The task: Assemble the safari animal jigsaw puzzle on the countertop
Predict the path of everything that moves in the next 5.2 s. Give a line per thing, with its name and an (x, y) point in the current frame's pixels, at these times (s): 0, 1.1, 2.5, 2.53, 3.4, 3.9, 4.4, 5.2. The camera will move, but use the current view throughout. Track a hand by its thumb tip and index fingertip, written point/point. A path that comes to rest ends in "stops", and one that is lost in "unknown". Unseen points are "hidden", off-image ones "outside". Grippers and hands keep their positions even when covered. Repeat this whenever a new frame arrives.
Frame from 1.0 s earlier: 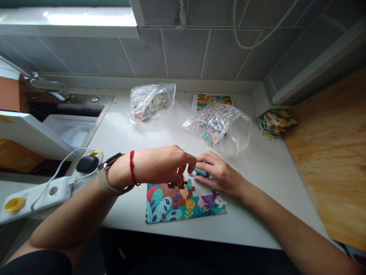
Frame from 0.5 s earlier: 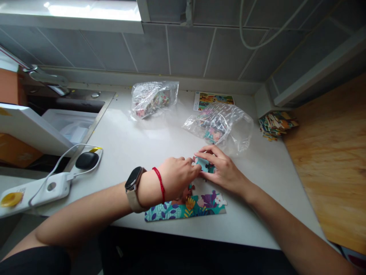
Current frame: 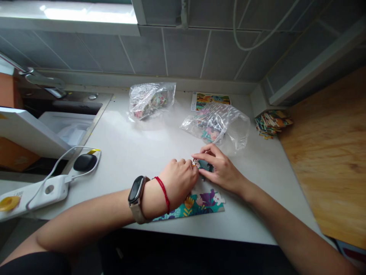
stack of teal puzzle pieces: (203, 165) (210, 175) (209, 177) (208, 177) (212, 171) (213, 169) (213, 167) (214, 158)
puzzle section with purple and yellow figures: (204, 202) (209, 204) (213, 207) (213, 207) (215, 208) (224, 218) (224, 215) (211, 171)
left hand: (187, 184)/(191, 172) (188, 216)/(192, 200) (191, 210)/(198, 197) (191, 210)/(198, 197) (189, 218)/(203, 218) (212, 214)/(222, 210) (211, 211)/(219, 208) (205, 174)/(209, 165)
right hand: (200, 166)/(192, 157) (209, 178)/(204, 171) (209, 180)/(200, 175) (209, 180)/(200, 175) (212, 173)/(204, 168) (212, 172)/(204, 166) (212, 170)/(203, 162) (212, 163)/(207, 149)

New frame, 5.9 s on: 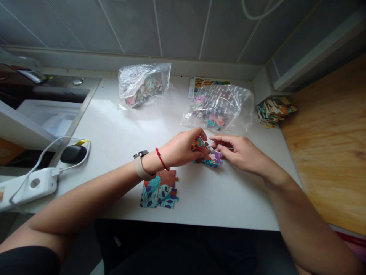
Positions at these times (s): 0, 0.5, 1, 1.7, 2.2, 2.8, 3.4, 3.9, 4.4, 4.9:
stack of teal puzzle pieces: (207, 152) (204, 152) (204, 154) (207, 144) (200, 142) (196, 134) stops
puzzle section with teal leaves and red patch: (159, 190) (159, 190) (159, 190) (159, 190) (159, 190) (158, 189) (172, 184) (175, 185) (177, 184) (180, 180)
left hand: (201, 155)/(206, 144) (200, 155)/(206, 140) (199, 158)/(204, 141) (198, 145)/(208, 134) (204, 148)/(203, 141) (202, 143)/(200, 134) (201, 142)/(198, 134) (200, 142)/(199, 134) stops
right hand: (216, 147)/(206, 140) (207, 154)/(204, 139) (204, 167)/(201, 146) (203, 149)/(206, 143) (210, 148)/(207, 136) (163, 211)/(155, 175) (186, 183)/(175, 169) (186, 199)/(175, 176) (184, 186)/(179, 170) (185, 184)/(187, 172)

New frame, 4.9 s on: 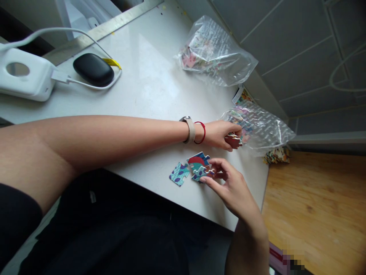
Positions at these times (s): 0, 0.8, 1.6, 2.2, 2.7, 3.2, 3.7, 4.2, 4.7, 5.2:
stack of teal puzzle pieces: (233, 140) (234, 141) (233, 141) (236, 129) (236, 130) (233, 137) (235, 146) (235, 155) (241, 153) (239, 154)
puzzle section with teal leaves and red patch: (193, 169) (176, 181) (173, 185) (197, 159) (208, 159) (248, 147) hidden hidden hidden hidden
left hand: (229, 148)/(236, 143) (228, 148)/(235, 143) (228, 148)/(236, 143) (239, 142)/(238, 131) (239, 143)/(239, 131) (230, 146)/(240, 134) (229, 151)/(246, 134) (227, 160)/(254, 138) (228, 156)/(252, 136) (229, 167)/(250, 145)
right hand: (202, 175)/(206, 166) (179, 183)/(182, 164) (180, 185)/(181, 171) (197, 162)/(204, 148) (209, 161)/(215, 151) (245, 148)/(251, 145) (240, 151)/(240, 147) (225, 158)/(236, 138) (236, 155)/(245, 143) (233, 154)/(241, 146)

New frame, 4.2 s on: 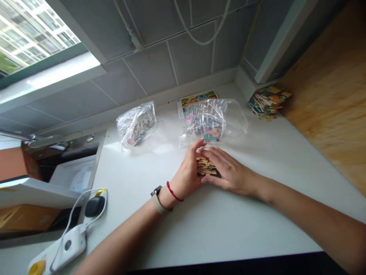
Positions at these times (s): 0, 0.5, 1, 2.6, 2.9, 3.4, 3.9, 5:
clear plastic bag of puzzle pieces: (212, 122) (212, 122) (212, 122) (202, 125) (203, 125) (194, 123) (80, 156) (106, 126)
stack of teal puzzle pieces: (207, 166) (210, 159) (211, 159) hidden hidden hidden hidden hidden
left hand: (212, 172)/(203, 140) (209, 168)/(201, 140) (219, 178)/(208, 146) (213, 163)/(207, 161) stops
right hand: (201, 178)/(194, 152) (206, 167)/(200, 152) (208, 165)/(203, 153) (192, 112)/(197, 112) (220, 112)/(228, 107) (196, 124)/(206, 123) (54, 136)/(84, 138) (153, 141)/(145, 130)

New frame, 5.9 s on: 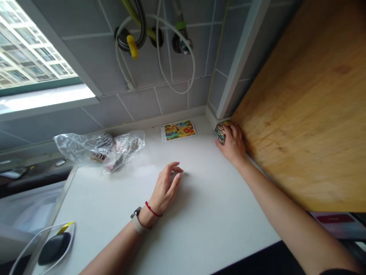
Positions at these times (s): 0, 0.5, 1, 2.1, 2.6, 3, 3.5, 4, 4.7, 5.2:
stack of yellow-orange safari puzzle pieces: (223, 132) (223, 131) (221, 131) (220, 133) (214, 137) (191, 154) (178, 169) stops
left hand: (179, 174)/(179, 165) (182, 177)/(181, 168) (180, 176)/(179, 164) (181, 177)/(183, 171) (181, 178)/(183, 171) (176, 174)/(171, 159) (188, 184)/(170, 154) (223, 239)/(212, 244) (213, 203)/(191, 185) (216, 190)/(220, 190)
right hand: (217, 138)/(221, 125) (219, 136)/(220, 123) (215, 137)/(219, 124) (215, 139)/(218, 125) (212, 141)/(208, 129) (193, 161)/(182, 152) (185, 184)/(173, 166) (179, 217)/(168, 211) (181, 259)/(165, 228) (178, 256)/(160, 252)

